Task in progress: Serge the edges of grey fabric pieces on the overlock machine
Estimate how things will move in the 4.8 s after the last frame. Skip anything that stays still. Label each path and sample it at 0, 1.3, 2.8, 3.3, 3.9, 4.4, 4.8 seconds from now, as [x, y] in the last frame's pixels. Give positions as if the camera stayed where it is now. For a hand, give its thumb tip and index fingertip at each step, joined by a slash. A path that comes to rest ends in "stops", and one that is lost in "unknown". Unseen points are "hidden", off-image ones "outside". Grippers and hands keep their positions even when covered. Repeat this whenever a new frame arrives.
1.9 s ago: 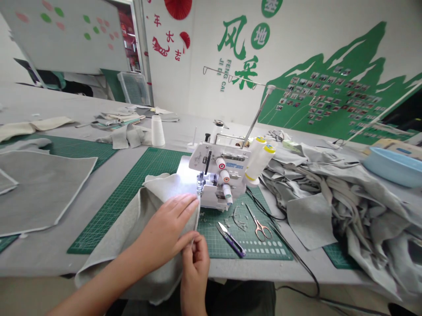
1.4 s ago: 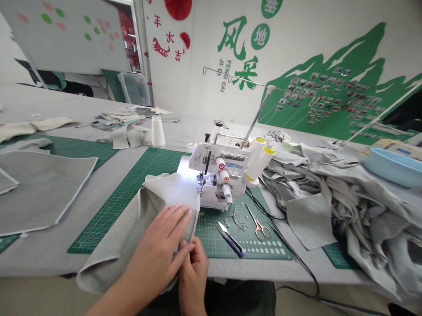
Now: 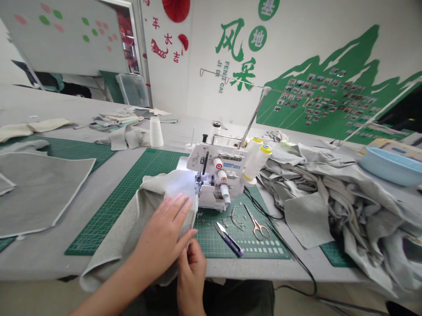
grey fabric piece with white serged edges: [148, 230] [151, 226] [155, 223] [155, 221] [158, 218] [157, 217] [160, 214]
left hand: [192, 227]/[194, 201] [191, 229]/[195, 202] [194, 228]/[194, 201] [188, 237]/[191, 207] [192, 228]/[192, 200] [189, 240]/[195, 209] [195, 229]/[195, 202]

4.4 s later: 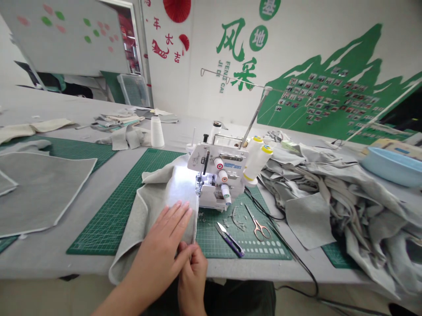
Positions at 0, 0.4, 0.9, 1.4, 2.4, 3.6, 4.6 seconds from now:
grey fabric piece with white serged edges: [158, 217] [161, 213] [163, 210] [164, 208] [170, 202] [170, 195] [170, 192]
left hand: [190, 240]/[195, 209] [195, 229]/[196, 202] [194, 230]/[195, 203] [191, 242]/[196, 211] [195, 248]/[196, 214] [192, 239]/[198, 209] [192, 236]/[199, 209]
right hand: [184, 243]/[176, 257] [186, 241]/[176, 253] [186, 241]/[174, 252] [187, 241]/[174, 247] [190, 235]/[177, 239] [190, 228]/[181, 245] [190, 232]/[178, 243]

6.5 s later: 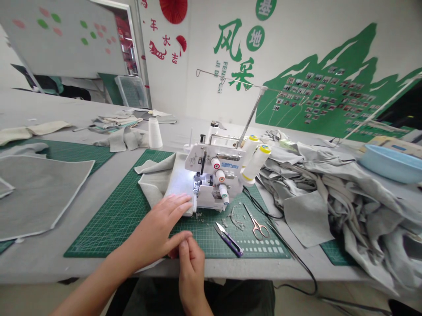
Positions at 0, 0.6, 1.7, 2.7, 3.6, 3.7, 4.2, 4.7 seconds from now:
grey fabric piece with white serged edges: [166, 186] [164, 184] [161, 182] [159, 182] [158, 189] [157, 190] [157, 194] [155, 206]
left hand: [186, 228]/[194, 206] [186, 225]/[195, 202] [180, 205]/[193, 200] [179, 193]/[192, 196] [180, 195]/[193, 194] [180, 195]/[192, 194] [185, 198]/[194, 194] [187, 207]/[194, 197]
right hand: [183, 239]/[171, 253] [181, 239]/[169, 255] [177, 238]/[169, 236] [152, 230]/[152, 209] [156, 230]/[152, 224] [157, 230]/[153, 226] [167, 234]/[161, 232] [176, 238]/[171, 238]

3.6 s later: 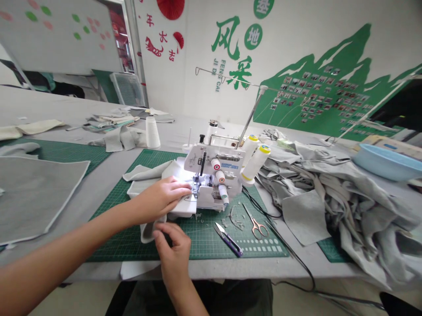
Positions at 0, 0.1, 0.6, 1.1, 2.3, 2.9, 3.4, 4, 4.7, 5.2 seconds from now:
grey fabric piece with white serged edges: [156, 191] [156, 192] [156, 197] [154, 209] [158, 214] [157, 210] [159, 216] [159, 219] [163, 218] [159, 221]
left hand: [179, 197]/[192, 196] [180, 197]/[192, 196] [184, 200]/[194, 195] [187, 209]/[194, 199] [205, 145]/[209, 154] [187, 191]/[190, 191] [182, 198]/[193, 198] [186, 206]/[199, 201] [196, 136]/[201, 133] [181, 181]/[182, 178]
right hand: [155, 234]/[151, 228] [156, 234]/[152, 230] [166, 237]/[160, 235] [175, 241]/[171, 241] [175, 239]/[171, 238] [176, 240]/[171, 240] [182, 242]/[176, 243] [185, 245]/[181, 244] [185, 244]/[180, 243] [185, 246]/[180, 247]

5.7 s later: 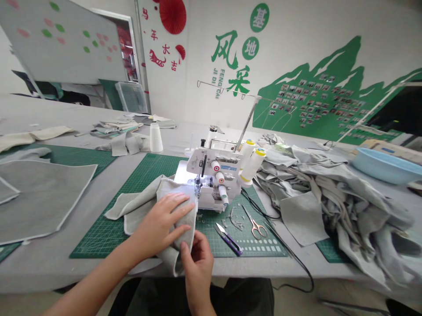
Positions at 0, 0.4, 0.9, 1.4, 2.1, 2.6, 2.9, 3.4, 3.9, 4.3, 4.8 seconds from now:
grey fabric piece with white serged edges: [160, 218] [161, 217] [163, 216] [163, 216] [162, 216] [163, 215] [162, 212] [163, 211] [163, 211] [162, 210] [162, 205]
left hand: [187, 225]/[195, 206] [190, 224]/[197, 204] [190, 230]/[198, 210] [192, 241]/[201, 213] [192, 222]/[196, 204] [191, 212]/[193, 201] [193, 206]/[194, 196] [185, 243]/[192, 216] [187, 237]/[193, 212] [187, 237]/[193, 213] [190, 228]/[194, 206]
right hand: [184, 242]/[186, 234] [184, 243]/[182, 248] [186, 249]/[185, 255] [183, 252]/[185, 262] [175, 265]/[172, 263] [176, 262]/[173, 257] [176, 262]/[172, 259] [181, 253]/[184, 268] [183, 251]/[182, 269] [183, 251]/[182, 269] [188, 241]/[183, 260]

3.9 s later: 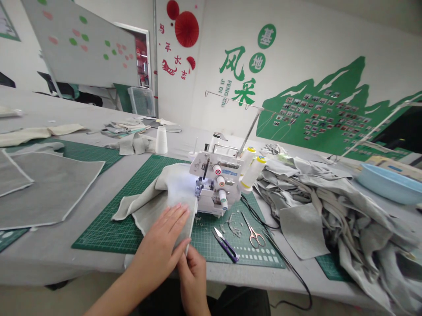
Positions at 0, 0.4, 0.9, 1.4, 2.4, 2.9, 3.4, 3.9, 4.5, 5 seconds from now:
grey fabric piece with white serged edges: [164, 207] [164, 207] [165, 202] [166, 197] [170, 192] [169, 190] [169, 190] [169, 188] stops
left hand: [185, 235]/[192, 211] [185, 235]/[193, 212] [189, 227]/[194, 205] [186, 234]/[198, 214] [184, 226]/[196, 208] [182, 222]/[196, 210] [182, 220]/[198, 210] [182, 217]/[195, 209] [184, 213]/[196, 204] [185, 214]/[196, 201]
right hand: [180, 247]/[178, 266] [180, 248]/[178, 266] [186, 238]/[180, 258] [185, 229]/[176, 238] [184, 233]/[177, 241] [181, 237]/[172, 241] [179, 238]/[171, 239] stops

